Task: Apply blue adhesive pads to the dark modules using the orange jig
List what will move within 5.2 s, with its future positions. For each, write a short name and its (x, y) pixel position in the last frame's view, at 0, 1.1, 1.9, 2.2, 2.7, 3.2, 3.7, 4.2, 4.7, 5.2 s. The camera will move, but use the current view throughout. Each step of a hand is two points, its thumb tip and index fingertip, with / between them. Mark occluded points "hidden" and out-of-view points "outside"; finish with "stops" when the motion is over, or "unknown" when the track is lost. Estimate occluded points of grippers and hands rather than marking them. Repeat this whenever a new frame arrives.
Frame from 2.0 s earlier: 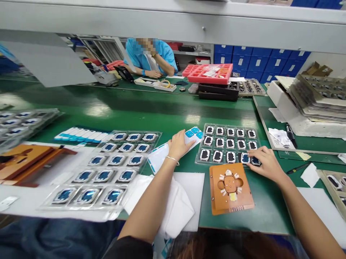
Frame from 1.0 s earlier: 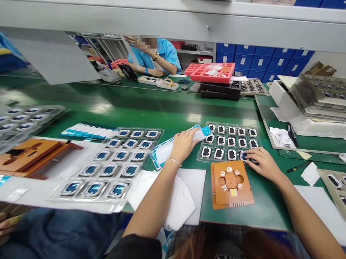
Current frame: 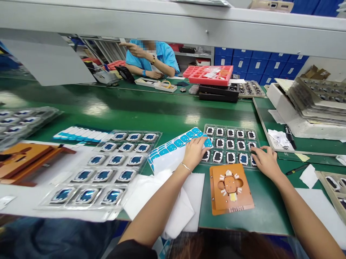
white backing sheet: (176, 158) (199, 153) (199, 153) (199, 153) (199, 153) (199, 153) (199, 153) (191, 154) stops
white-framed dark module: (252, 146) (241, 169) (238, 175) (232, 182) (231, 182) (231, 183) (237, 176) (253, 146) stops
blue adhesive pad: (208, 144) (231, 186) (231, 186) (232, 183) (231, 184) (231, 183) (237, 177) (253, 146) hidden hidden
left hand: (208, 148)/(207, 140) (231, 197)/(234, 190) (230, 203)/(231, 191) (233, 198)/(228, 179) (234, 199)/(229, 176) (233, 194)/(229, 177) (230, 184)/(228, 162) (213, 153)/(212, 143) (211, 151)/(215, 146) (212, 149)/(212, 145)
right hand: (254, 154)/(251, 150) (247, 175)/(242, 167) (244, 184)/(241, 180) (239, 190)/(235, 185) (238, 190)/(234, 186) (237, 191)/(234, 187) (242, 181)/(241, 178) (255, 149)/(252, 149) (246, 155)/(242, 152) (245, 156)/(242, 152)

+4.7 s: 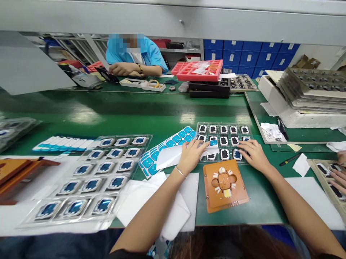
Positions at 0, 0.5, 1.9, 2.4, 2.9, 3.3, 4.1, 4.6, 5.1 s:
white-framed dark module: (235, 141) (236, 140) (236, 140) (237, 140) (236, 140) (240, 143) (235, 169) (233, 169) (225, 178)
blue adhesive pad: (213, 142) (213, 140) hidden (204, 150) (225, 181) stops
blue adhesive pad: (206, 143) (205, 143) hidden hidden (203, 149) stops
left hand: (205, 149)/(209, 144) (205, 148)/(205, 143) (200, 148)/(209, 140) (206, 150)/(211, 144) (223, 185)/(224, 179) (224, 198)/(224, 186) (225, 204)/(227, 188) (225, 207)/(228, 188) (228, 197)/(222, 172)
right hand: (240, 150)/(236, 147) (239, 151)/(236, 147) (239, 150)/(237, 150) (239, 149)/(237, 145) (239, 149)/(234, 147) (241, 145)/(239, 142) (235, 180)/(239, 168) (240, 177)/(236, 168) (230, 194)/(229, 178)

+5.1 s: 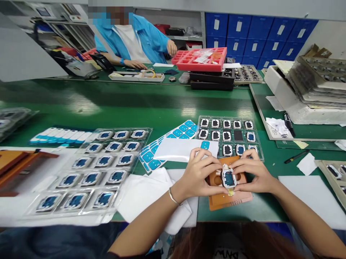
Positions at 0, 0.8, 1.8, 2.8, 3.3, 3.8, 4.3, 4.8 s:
white backing sheet: (185, 150) (185, 150) (181, 153) (180, 152) (180, 157) (183, 156) stops
white-framed dark module: (229, 178) (227, 178) (242, 137) (239, 136) stops
white-framed dark module: (228, 150) (228, 150) (228, 150) (228, 150) (234, 148) (240, 160) (238, 165) (238, 168)
blue adhesive pad: (229, 178) (227, 178) (242, 137) (239, 136) stops
blue adhesive pad: (205, 145) (205, 145) (206, 147) (206, 147) (206, 147) (229, 183) stops
left hand: (231, 196)/(225, 169) (231, 191)/(223, 175) (209, 153)/(208, 143) (208, 150)/(207, 146) (203, 145)/(205, 144) (229, 191)/(231, 178) (227, 203)/(232, 184) (228, 203)/(230, 184)
right hand: (233, 192)/(233, 176) (231, 190)/(232, 180) (244, 142)/(243, 139) (236, 155)/(226, 156) (237, 151)/(235, 151) (246, 164)/(244, 160) (243, 168)/(242, 162) (243, 171)/(244, 164)

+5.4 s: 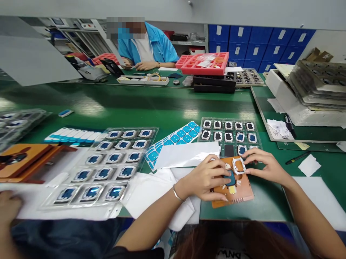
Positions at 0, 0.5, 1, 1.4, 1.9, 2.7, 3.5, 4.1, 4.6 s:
white backing sheet: (187, 155) (187, 155) (187, 155) (187, 155) (186, 155) (57, 233) hidden hidden hidden
white-framed dark module: (239, 166) (233, 174) (230, 176) (229, 175) (241, 149) (225, 157) stops
blue adhesive pad: (230, 178) (230, 177) (230, 175) (229, 175) (241, 149) (225, 157) stops
left hand: (230, 202)/(231, 184) (231, 188)/(227, 166) (232, 193)/(228, 167) (231, 190)/(228, 170) (213, 157)/(211, 139) (67, 236)/(73, 242) unknown
right hand: (244, 171)/(244, 166) (239, 181)/(237, 174) (235, 185)/(233, 178) (234, 185)/(233, 180) (242, 155)/(244, 153) (243, 153)/(238, 152) (244, 154)/(241, 152) stops

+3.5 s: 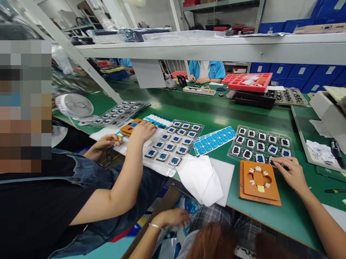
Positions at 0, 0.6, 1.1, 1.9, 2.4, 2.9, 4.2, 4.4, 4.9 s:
white-framed dark module: (261, 146) (261, 146) (261, 146) (261, 146) (261, 146) (261, 146) (265, 168) stops
blue adhesive pad: hidden hidden hidden hidden hidden (256, 171) (256, 181) stops
right hand: (275, 163)/(271, 162) (276, 164)/(272, 163) (274, 166)/(271, 164) (272, 166)/(269, 167) (272, 166)/(269, 167) (278, 160)/(274, 161) (273, 171)/(269, 171) (271, 172)/(268, 174) (271, 175)/(270, 173)

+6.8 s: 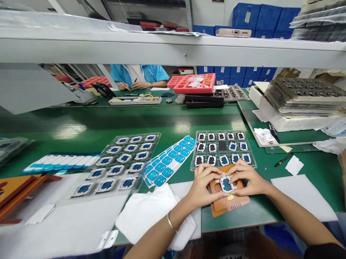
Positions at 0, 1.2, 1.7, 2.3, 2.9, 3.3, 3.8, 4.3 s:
white-framed dark module: (227, 184) (222, 147) stops
white-framed dark module: (241, 136) (240, 136) (241, 135) (240, 137) (231, 174) (231, 177) stops
blue adhesive pad: (227, 184) (222, 147) stops
blue adhesive pad: hidden hidden (192, 153) (227, 188) (226, 186) (224, 185) stops
left hand: (228, 195)/(223, 179) (185, 159)/(178, 157) (191, 159)/(195, 153) (227, 209)/(229, 190) (226, 216)/(232, 192) (219, 208)/(228, 189) (224, 195)/(221, 181) (225, 195)/(220, 180)
right hand: (231, 193)/(230, 185) (238, 140)/(237, 137) (238, 138)/(240, 135) (238, 138)/(237, 137) (236, 176)/(234, 174) (238, 185)/(235, 180) (238, 185)/(235, 182) (234, 187)/(236, 180)

